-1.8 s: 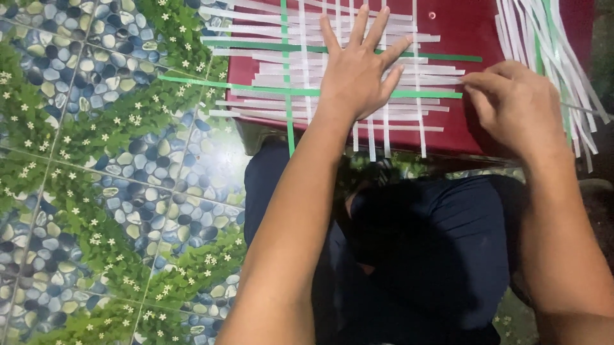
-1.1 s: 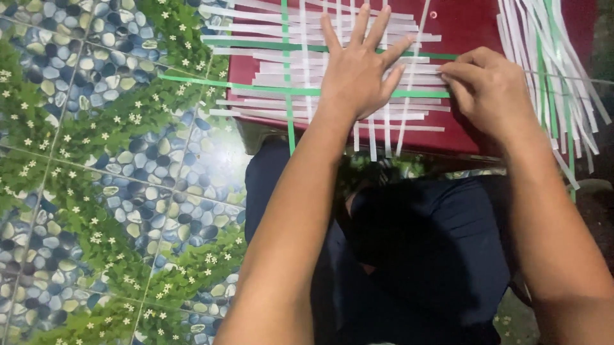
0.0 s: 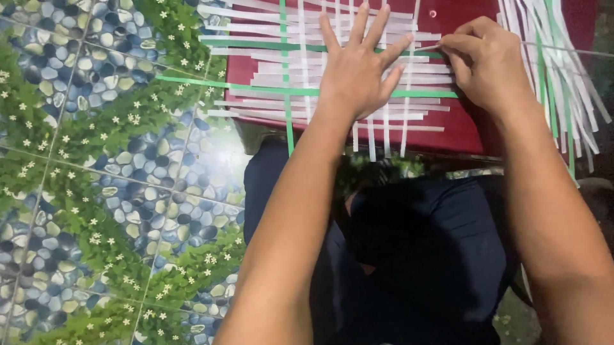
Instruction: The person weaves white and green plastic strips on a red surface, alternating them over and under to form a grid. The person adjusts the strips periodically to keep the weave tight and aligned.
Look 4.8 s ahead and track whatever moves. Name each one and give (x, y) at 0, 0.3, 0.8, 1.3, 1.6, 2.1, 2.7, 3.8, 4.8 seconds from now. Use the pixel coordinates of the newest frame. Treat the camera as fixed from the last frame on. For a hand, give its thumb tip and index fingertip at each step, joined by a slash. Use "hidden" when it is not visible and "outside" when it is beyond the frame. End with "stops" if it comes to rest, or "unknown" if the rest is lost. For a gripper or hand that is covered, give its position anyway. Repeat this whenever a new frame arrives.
white plastic strip: (532, 44) (528, 43) (523, 31) (522, 29) (519, 30) (518, 29) (531, 33) (525, 39) (521, 64)
left hand: (407, 66)/(414, 31) (405, 65)/(413, 31) (407, 65)/(406, 27) (406, 64)/(405, 28) (406, 65)/(409, 26) (398, 55)/(398, 15) stops
right hand: (447, 48)/(444, 41) (447, 44)/(444, 38) (439, 39)/(435, 35) (441, 40)/(434, 34) (440, 42)/(433, 37) (436, 44)/(426, 39) (448, 51)/(441, 46) (442, 55)/(431, 52) (437, 76)/(428, 72)

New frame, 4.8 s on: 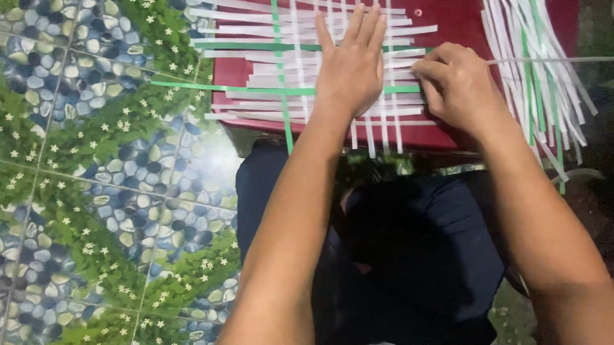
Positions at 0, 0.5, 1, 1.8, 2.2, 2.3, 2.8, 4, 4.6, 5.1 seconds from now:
white plastic strip: (508, 60) (521, 75) (508, 98) (474, 120) (477, 127) (472, 128) (455, 128) (425, 111) (429, 111) (423, 110)
left hand: (386, 55)/(387, 15) (388, 54)/(387, 14) (386, 54)/(388, 13) (384, 54)/(387, 14) (384, 55)/(387, 14) (384, 54)/(387, 14) (339, 20)/outside (340, 171)/(308, 121) (333, 164)/(286, 113) outside
right hand: (426, 74)/(417, 71) (431, 83)/(426, 79) (415, 105)/(412, 105) (387, 121)/(389, 116) (384, 122)/(395, 123) (374, 127)/(383, 120) (363, 117)/(367, 111) (331, 113)/(332, 99) (331, 111)/(333, 99) (324, 115)/(332, 98)

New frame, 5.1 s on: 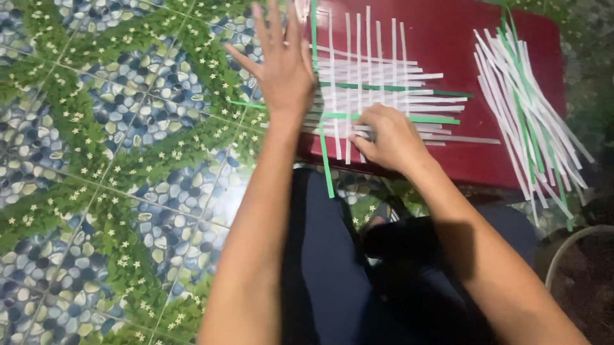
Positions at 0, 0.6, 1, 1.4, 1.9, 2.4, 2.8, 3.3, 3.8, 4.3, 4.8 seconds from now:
white plastic strip: (429, 137) (422, 108) (406, 69) (403, 80) (407, 84) (417, 84) (437, 84) (444, 87) (471, 93) (472, 109) (452, 93)
woven grid of white and green strips: (357, 98) (365, 96) (360, 95) (356, 96) (355, 94) (358, 96) (375, 94) (379, 93) (383, 90) (374, 95) (373, 87)
left hand: (307, 37)/(289, 0) (320, 76)/(309, 48) (320, 75)/(308, 43) (320, 75)/(308, 46) (320, 77)/(312, 50) (321, 77)/(323, 52) (325, 79)/(329, 57) (322, 78)/(326, 57) (325, 74)/(326, 47) (322, 77)/(324, 54) (321, 75)/(322, 52)
right hand: (351, 138)/(358, 126) (338, 113)/(343, 80) (330, 55)/(325, 39) (333, 65)/(329, 59) (334, 108)/(332, 41) (340, 130)/(337, 64) (344, 133)/(346, 64) (357, 142)/(359, 69) (372, 129)/(381, 61) (384, 144)/(394, 79) (360, 133)/(366, 68)

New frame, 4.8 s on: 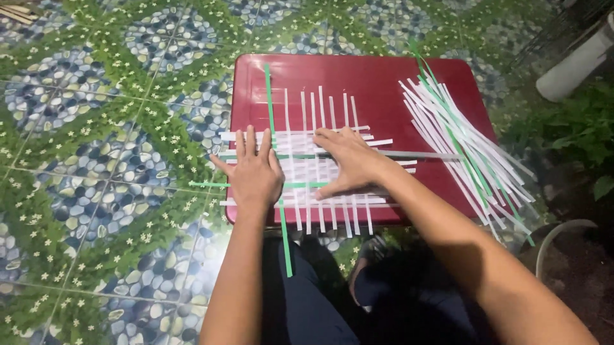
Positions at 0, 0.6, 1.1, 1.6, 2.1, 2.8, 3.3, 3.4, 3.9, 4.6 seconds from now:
white plastic strip: (391, 153) (372, 152) (368, 157) (372, 155) (385, 153) (386, 145) (381, 150) (379, 150) (380, 151) (388, 145)
right hand: (317, 205)/(311, 141) (309, 211)/(299, 144) (304, 225)/(300, 146) (311, 225)/(302, 149) (324, 210)/(318, 138) (316, 214)/(313, 138) (312, 202)/(312, 135) (311, 201)/(312, 134) (312, 202)/(312, 135) (321, 200)/(318, 129)

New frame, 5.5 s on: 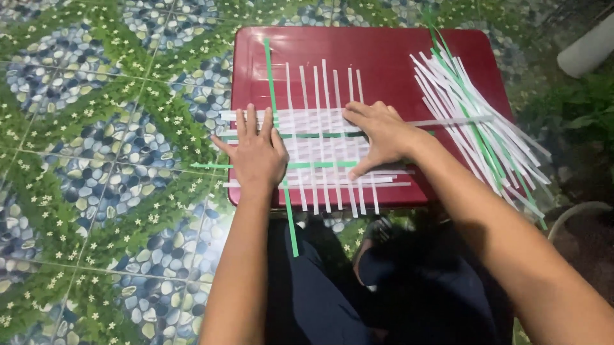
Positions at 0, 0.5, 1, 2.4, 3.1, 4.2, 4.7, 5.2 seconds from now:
white plastic strip: (420, 123) (442, 118) hidden (492, 257) (474, 248) (464, 237) (482, 220) (464, 212)
left hand: (275, 132)/(271, 110) (276, 132)/(272, 111) (275, 135)/(271, 115) (385, 235)/(375, 208) (371, 236)/(374, 221) (363, 232)/(362, 227) (363, 233)/(367, 237) (365, 224)/(374, 228)
right hand: (350, 182)/(345, 114) (361, 148)/(364, 95) (454, 146)/(463, 132) (420, 219)/(409, 209) (410, 223)/(398, 210) (397, 222)/(392, 211) (412, 217)/(408, 208) (396, 213)/(392, 207)

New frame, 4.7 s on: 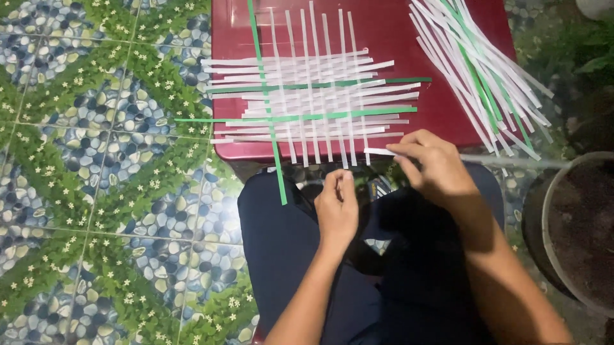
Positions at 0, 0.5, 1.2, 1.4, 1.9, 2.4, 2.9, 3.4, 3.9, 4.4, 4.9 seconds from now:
white plastic strip: (464, 157) (447, 151) (439, 159) (439, 159) (441, 162) (427, 152) (420, 147) (414, 143) (410, 147) (401, 151) (397, 155)
left hand: (345, 177)/(350, 181) (348, 169)/(357, 173) (342, 160)/(351, 172) (336, 160)/(353, 175) (341, 159)/(351, 174) (339, 161)/(351, 178) (326, 161)/(338, 169) (324, 159)/(334, 168) (322, 162)/(332, 169) (301, 163)/(319, 169) (301, 155)/(318, 166)
right hand: (395, 159)/(391, 151) (379, 157)/(375, 151) (376, 155)/(373, 146) (376, 155)/(373, 145) (379, 153)/(374, 147) (365, 156)/(363, 152) (361, 155)/(357, 152) (362, 159)/(356, 157) (357, 156)/(351, 153) (350, 155)/(351, 150) (349, 153)/(351, 147)

